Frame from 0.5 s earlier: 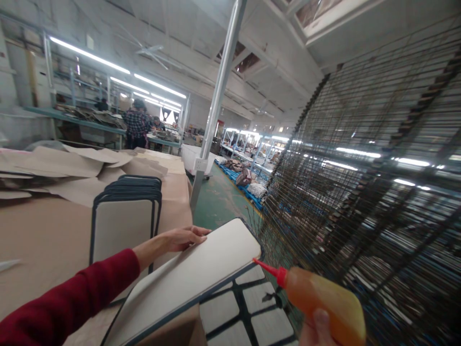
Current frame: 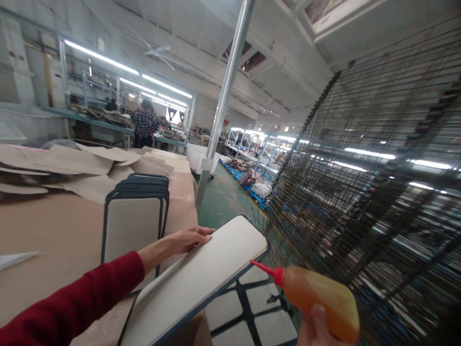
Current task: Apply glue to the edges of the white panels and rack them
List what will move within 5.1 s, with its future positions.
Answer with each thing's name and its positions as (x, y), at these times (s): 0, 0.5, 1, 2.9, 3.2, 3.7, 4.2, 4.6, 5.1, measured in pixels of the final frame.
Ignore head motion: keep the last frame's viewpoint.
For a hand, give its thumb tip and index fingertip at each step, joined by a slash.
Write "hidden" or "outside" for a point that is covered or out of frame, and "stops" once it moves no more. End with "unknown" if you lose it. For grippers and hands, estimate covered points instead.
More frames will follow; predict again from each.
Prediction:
amber glue bottle with red nozzle: (314, 298) (305, 293) (297, 291) hidden (296, 257) (299, 289) (319, 279) (337, 291) (307, 313)
white panel with dark trim: (194, 279) (198, 279) (199, 278) (215, 256) (222, 271) (226, 276) (241, 297) (237, 309) (204, 302)
left hand: (215, 240)/(221, 237) (217, 238)/(222, 234) (216, 236)/(222, 234) (222, 222)/(221, 217) (231, 231)/(233, 226) (233, 238)/(242, 230) (246, 257)/(259, 245) (243, 264)/(259, 249) (213, 263)/(233, 254)
right hand: (304, 302)/(311, 308) (301, 299)/(309, 293) (293, 295)/(298, 296) unknown

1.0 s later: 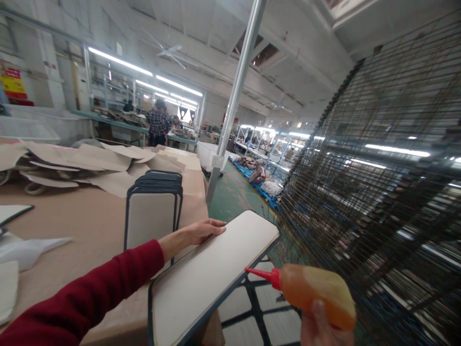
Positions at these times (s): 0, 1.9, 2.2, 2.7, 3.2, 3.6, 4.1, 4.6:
amber glue bottle with red nozzle: (311, 292) hidden (310, 258) (313, 290) (336, 282) (356, 296) (322, 315) outside
white panel with dark trim: (212, 271) (226, 252) (233, 266) (238, 272) (253, 292) (250, 304) (218, 294) outside
left hand: (229, 232)/(233, 231) (233, 218)/(232, 214) (243, 228)/(244, 223) (245, 235)/(254, 228) (259, 254)/(271, 244) (256, 261)/(272, 248) (226, 258)/(245, 250) (244, 294)/(264, 280)

